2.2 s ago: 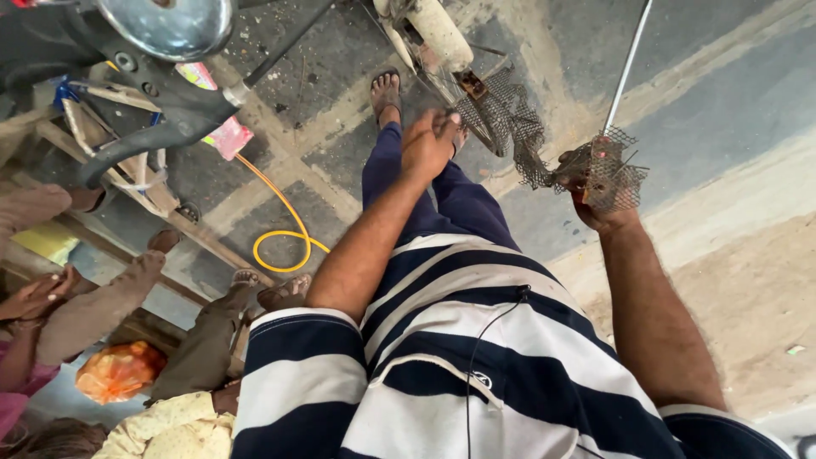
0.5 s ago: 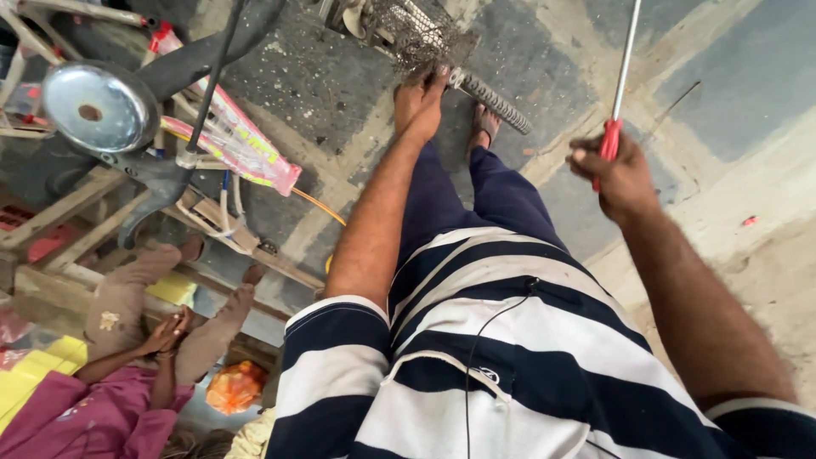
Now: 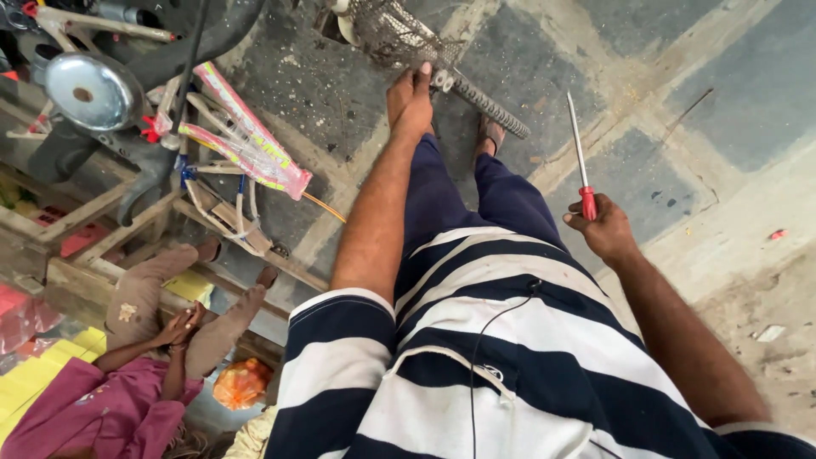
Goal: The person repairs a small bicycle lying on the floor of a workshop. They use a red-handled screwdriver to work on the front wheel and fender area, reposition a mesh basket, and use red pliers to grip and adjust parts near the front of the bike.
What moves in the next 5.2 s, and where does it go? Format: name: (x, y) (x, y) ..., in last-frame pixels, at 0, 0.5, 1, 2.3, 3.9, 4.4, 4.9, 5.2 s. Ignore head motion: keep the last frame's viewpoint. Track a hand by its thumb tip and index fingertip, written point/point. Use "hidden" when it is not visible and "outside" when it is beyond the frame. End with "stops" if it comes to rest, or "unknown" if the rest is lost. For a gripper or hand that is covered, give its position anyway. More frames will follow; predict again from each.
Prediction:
red-handled screwdriver: (583, 172) (610, 163) (560, 150) hidden outside outside outside outside
rusty wire mesh basket: (398, 36) (413, 37) (404, 88) stops
left hand: (430, 56)/(427, 64) (442, 68)/(417, 54) (418, 101)/(404, 103) (166, 160)/(174, 158) outside outside outside outside
right hand: (567, 217)/(580, 203) (592, 211)/(607, 198) (577, 195)/(581, 174) (125, 15)/outside unknown

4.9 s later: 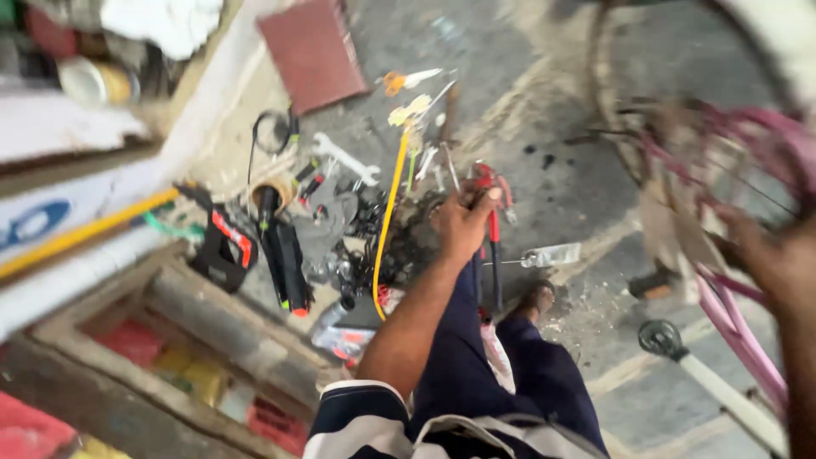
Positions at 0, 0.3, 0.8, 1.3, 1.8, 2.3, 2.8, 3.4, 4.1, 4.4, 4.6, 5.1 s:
red-handled screwdriver: (582, 274) (679, 290) (683, 373) outside outside outside outside outside outside outside outside outside
red pliers with dark blue grips: (492, 217) (659, 322) (636, 428) outside outside outside outside outside outside outside outside outside
left hand: (493, 195)/(482, 184) (702, 320)/(673, 290) (697, 391)/(683, 376) outside outside outside (691, 457)/(663, 451) outside outside outside outside outside
right hand: (705, 204)/(790, 181) (609, 360)/(598, 314) (613, 447)/(619, 441) outside outside outside outside outside outside outside outside outside

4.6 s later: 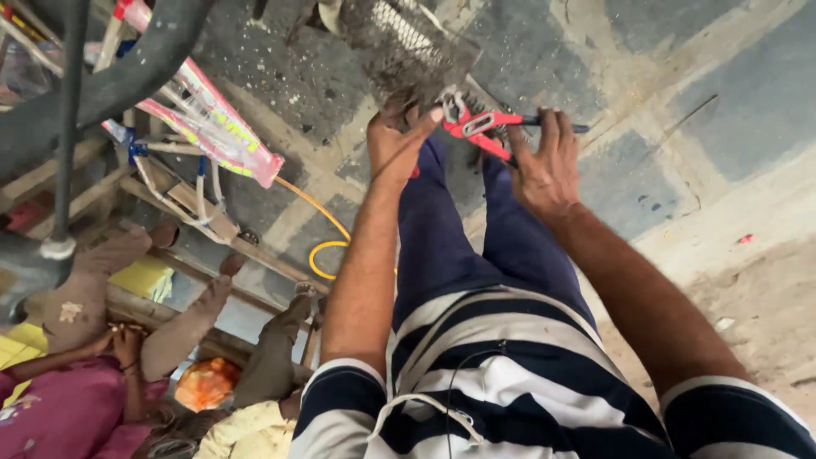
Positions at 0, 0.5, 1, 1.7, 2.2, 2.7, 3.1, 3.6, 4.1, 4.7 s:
red-handled screwdriver: (413, 171) (442, 168) (447, 175) hidden hidden hidden hidden (415, 153) (509, 213) hidden
rusty wire mesh basket: (418, 54) (427, 62) (433, 61) (475, 45) (483, 44) (486, 42) (480, 45) (476, 34) stops
red pliers with dark blue grips: (497, 129) (504, 126) (517, 128) (524, 152) (522, 155) (529, 152) (534, 143) (530, 143) (520, 140) (525, 132)
small pink bicycle: (179, 32) (179, 32) (184, 71) (383, 56) (397, 48) stops
left hand: (443, 117)/(429, 91) (461, 118)/(446, 97) (463, 119)/(449, 100) (489, 115)/(475, 94) (496, 112)/(473, 93) (495, 109)/(475, 92) (493, 108)/(471, 91) (430, 144)/(436, 136) (529, 227)/(521, 238) (544, 133)/(489, 119)
right hand: (512, 168)/(512, 128) (514, 160)/(515, 124) (542, 139)/(535, 128) (531, 196)/(513, 179) (531, 179)/(515, 171) (526, 186)/(513, 178) (531, 186)/(532, 169) (530, 175)/(520, 171) (519, 172)/(507, 180) (529, 184)/(524, 184)

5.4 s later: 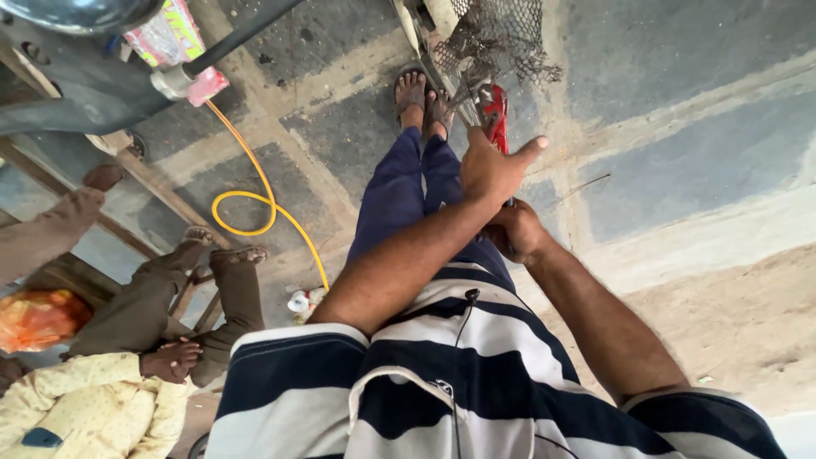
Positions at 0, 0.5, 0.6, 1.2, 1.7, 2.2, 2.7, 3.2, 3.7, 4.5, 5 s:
red pliers with dark blue grips: (498, 147) (506, 144) (507, 141) (520, 137) (531, 147) (508, 153) (507, 150) (506, 150) (506, 147) (505, 152) (491, 154)
left hand: (534, 143)/(485, 131) (527, 141)/(504, 133) (529, 139)/(508, 134) (545, 130)/(529, 128) (554, 131)/(548, 138) (533, 139)/(491, 129) (535, 132)/(499, 123) (533, 132)/(497, 132) (526, 147)/(498, 137) (537, 144)/(495, 141) (518, 144)/(492, 139)
right hand: (485, 212)/(476, 205) (500, 215)/(493, 208) (502, 215)/(497, 208) (533, 205)/(531, 188) (541, 207)/(547, 185) (496, 205)/(481, 191) (501, 187)/(476, 190) (490, 201)/(472, 198) (488, 212)/(479, 207) (492, 207)/(477, 195) (482, 212)/(449, 199)

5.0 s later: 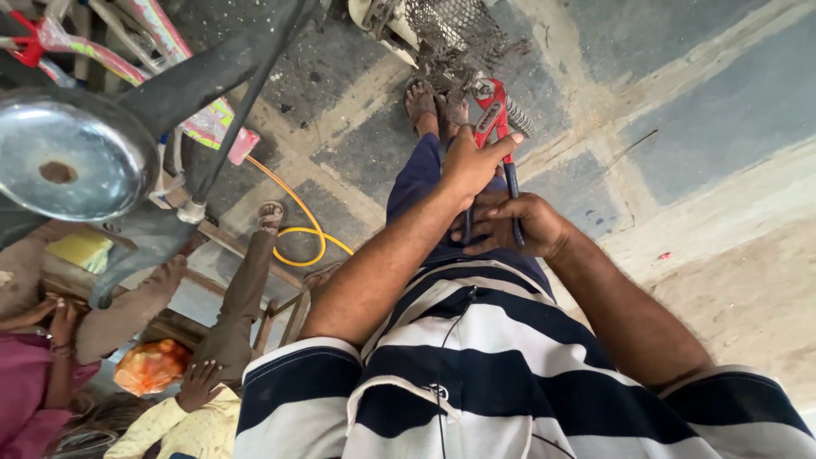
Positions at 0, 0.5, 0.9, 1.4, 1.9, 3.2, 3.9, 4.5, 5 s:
rusty wire mesh basket: (459, 45) (459, 45) (459, 45) (459, 45) (459, 45) (457, 22) (461, 16) stops
red pliers with dark blue grips: (493, 153) (502, 151) (507, 145) (507, 145) (508, 148) (534, 141) (533, 131) (533, 129) (533, 138)
left hand: (519, 136)/(495, 136) (518, 129)/(508, 133) (536, 143)/(481, 118) (532, 142)/(474, 110) (534, 141)/(515, 138) (483, 85)/(463, 73) (491, 80)/(479, 77) (501, 136)/(501, 110) (526, 176)/(559, 169)
right hand: (494, 211)/(462, 205) (515, 190)/(468, 194) (505, 207)/(480, 208) (507, 220)/(494, 214) (513, 222)/(506, 212) (545, 203)/(520, 172) (545, 196)/(504, 171) (540, 180)/(498, 185) (538, 189)/(502, 195)

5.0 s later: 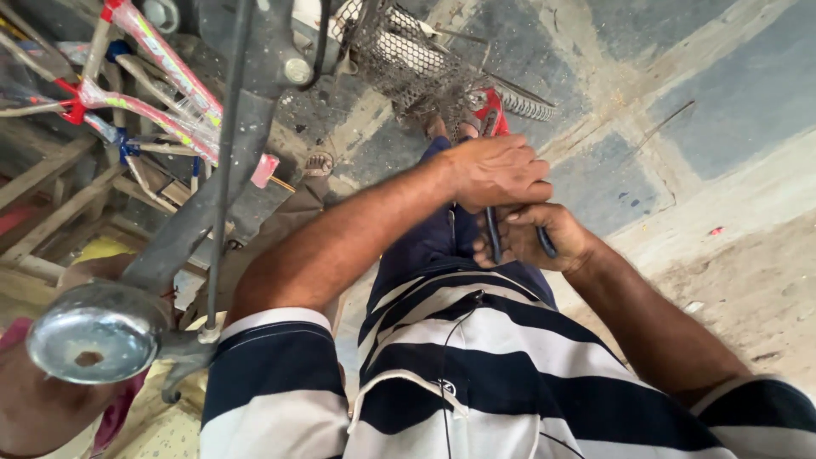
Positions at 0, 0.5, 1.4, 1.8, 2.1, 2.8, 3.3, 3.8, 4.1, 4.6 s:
rusty wire mesh basket: (414, 66) (414, 66) (426, 68) (430, 72) (428, 72) (432, 77) stops
red pliers with dark blue grips: (507, 166) (521, 160) (527, 141) (540, 109) (539, 101) (542, 93) (540, 97) (541, 98) (542, 86) (544, 97)
left hand: (506, 201)/(537, 192) (539, 183)/(544, 175) (468, 115)/(452, 104) (473, 112)/(450, 97) (475, 111)/(453, 96) (474, 113)/(453, 96) (554, 153)/(551, 106) (570, 90)/(567, 73) (584, 61)/(570, 48) (568, 100)/(570, 71)
right hand: (513, 217)/(482, 223) (525, 219)/(522, 218) (554, 182)/(545, 151) (581, 124)/(552, 105) (597, 112)/(558, 93) (605, 93)/(607, 39) (601, 114)/(613, 63) (613, 114)/(623, 68) (613, 70)/(619, 31) (591, 114)/(598, 54)

